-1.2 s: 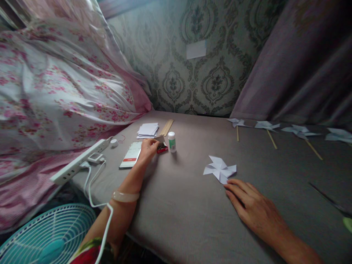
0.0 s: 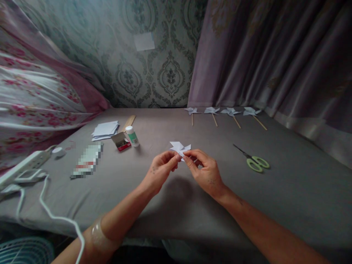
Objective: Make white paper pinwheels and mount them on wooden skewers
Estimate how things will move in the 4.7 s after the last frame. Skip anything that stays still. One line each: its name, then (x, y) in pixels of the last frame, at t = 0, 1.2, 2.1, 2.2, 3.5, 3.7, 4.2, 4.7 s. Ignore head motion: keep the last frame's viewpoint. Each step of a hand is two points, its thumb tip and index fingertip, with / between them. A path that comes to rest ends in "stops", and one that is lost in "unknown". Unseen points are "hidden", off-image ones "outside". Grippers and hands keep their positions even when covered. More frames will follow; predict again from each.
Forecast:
white paper pinwheel: (180, 150) (180, 151) (183, 149) (184, 148) (187, 149) stops
small metal thumbtack: (182, 154) (186, 156) (189, 154) (189, 152) (188, 152) (189, 152) (189, 152) hidden
left hand: (183, 156)/(181, 160) (175, 150)/(172, 149) (181, 149)/(179, 146) (183, 148)/(181, 146) (187, 148)/(189, 148) (188, 149)/(189, 148) (189, 151)/(190, 149) (190, 153)/(192, 149)
right hand: (185, 158)/(182, 156) (188, 157)/(186, 157) (190, 153)/(189, 154) stops

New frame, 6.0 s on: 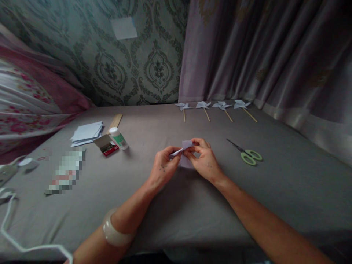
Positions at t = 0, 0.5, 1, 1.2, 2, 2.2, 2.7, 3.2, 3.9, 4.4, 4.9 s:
left hand: (181, 155)/(185, 153) (183, 155)/(186, 154) (183, 155)/(187, 154) (182, 154)/(186, 153) (181, 149)/(181, 146) (182, 148)/(182, 147) (181, 148)/(180, 151) (180, 147)/(179, 151) (183, 148)/(182, 149) (183, 148)/(183, 151) (95, 120)/(98, 126)
right hand: (184, 151)/(184, 153) (184, 151)/(184, 153) (184, 151)/(184, 153) (184, 151)/(184, 153) (192, 142)/(193, 137) (183, 148)/(184, 146) (180, 153)/(181, 147) (179, 155)/(180, 147) (182, 152)/(181, 147) (182, 152)/(182, 147) (191, 154)/(190, 152)

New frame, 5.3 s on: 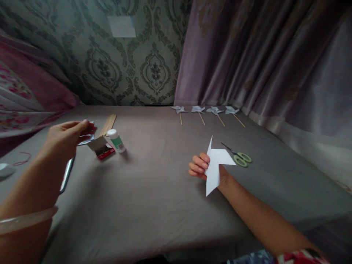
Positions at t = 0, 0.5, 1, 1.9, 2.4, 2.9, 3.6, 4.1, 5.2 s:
white paper pinwheel: (215, 165) (198, 164) (194, 160) (189, 157) (186, 155) (184, 158) (192, 150) (186, 108) (188, 117)
wooden skewer: hidden hidden hidden (107, 128) (114, 124) (125, 72) (153, 138) (159, 128) (162, 132)
left hand: (90, 123)/(91, 126) (87, 122)/(87, 127) (102, 127)/(103, 130) (112, 129)/(113, 128) (115, 124)/(115, 123) (128, 81)/(127, 80) (156, 129)/(155, 127) (162, 114)/(161, 113) (166, 113)/(167, 115)
right hand: (208, 159)/(208, 164) (197, 162)/(195, 165) (192, 157)/(194, 164) unknown

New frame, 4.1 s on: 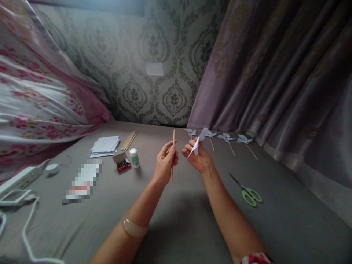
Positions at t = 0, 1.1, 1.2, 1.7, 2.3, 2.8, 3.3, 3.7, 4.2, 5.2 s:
white paper pinwheel: (198, 143) (199, 147) (200, 148) (205, 150) (199, 148) (200, 150) (199, 150) (198, 150) (199, 149) (184, 146)
wooden skewer: (173, 155) (175, 158) (176, 158) (176, 158) (182, 160) (190, 152) (194, 146) (194, 146) (195, 145) (175, 167)
left hand: (177, 146)/(177, 142) (181, 142)/(181, 142) (181, 143)/(181, 142) (182, 143)/(180, 143) (191, 147)/(189, 145) (195, 149)/(195, 147) (195, 150)/(195, 147) (195, 150)/(195, 148) (195, 151)/(195, 148) (184, 153)/(181, 152)
right hand: (198, 143)/(197, 141) (199, 145)/(198, 146) (198, 144)/(198, 147) (200, 144)/(200, 147) (195, 145)/(196, 148) (192, 147)/(196, 150) (195, 147)/(196, 150) (195, 146)/(196, 152) (195, 147)/(196, 152) (183, 146)/(183, 148)

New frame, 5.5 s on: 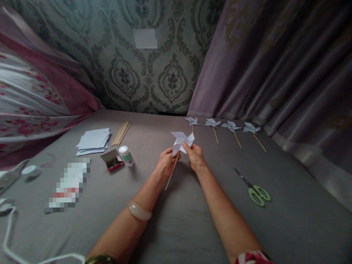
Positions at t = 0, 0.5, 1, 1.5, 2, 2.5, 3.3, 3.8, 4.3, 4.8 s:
white paper pinwheel: (183, 142) (188, 144) (184, 147) (185, 150) (179, 156) (178, 173) stops
wooden skewer: (174, 168) (178, 168) (181, 172) (182, 175) (181, 185) (166, 207) (159, 199) (165, 185) hidden hidden
left hand: (183, 152)/(180, 150) (189, 156)/(188, 157) (190, 161)/(188, 164) (190, 162)/(189, 166) (186, 171)/(186, 176) (178, 182)/(174, 199) (166, 174)/(166, 170) (168, 173)/(168, 171) stops
right hand: (182, 142)/(182, 144) (186, 143)/(186, 145) (182, 146)/(183, 150) (181, 148)/(184, 151) (176, 155)/(182, 161) (192, 168)/(192, 174) (184, 168)/(178, 164) (183, 171)/(177, 167) (184, 171)/(178, 167) (180, 172)/(177, 169)

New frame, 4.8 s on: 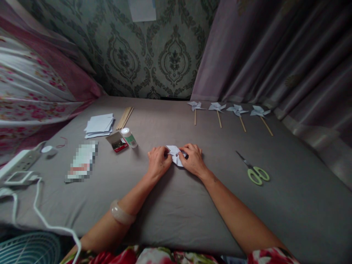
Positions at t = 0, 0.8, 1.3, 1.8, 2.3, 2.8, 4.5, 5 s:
white paper pinwheel: (175, 155) (176, 155) (177, 155) (176, 155) (173, 154) (168, 151) (174, 151) (173, 153)
wooden skewer: hidden hidden hidden hidden (158, 179) (172, 180) (203, 167) (204, 167)
left hand: (168, 155)/(169, 154) (173, 156)/(172, 157) (171, 157)/(171, 152) (171, 155)/(170, 157) (164, 155)/(164, 157) (167, 153)/(165, 163) (169, 147)/(169, 148) (169, 148)/(169, 148)
right hand: (179, 153)/(178, 151) (180, 154)/(176, 151) (181, 153)/(178, 149) (180, 157)/(179, 159) (163, 169)/(165, 171) (167, 165)/(168, 166) (180, 158)/(179, 153) (180, 158)/(178, 153)

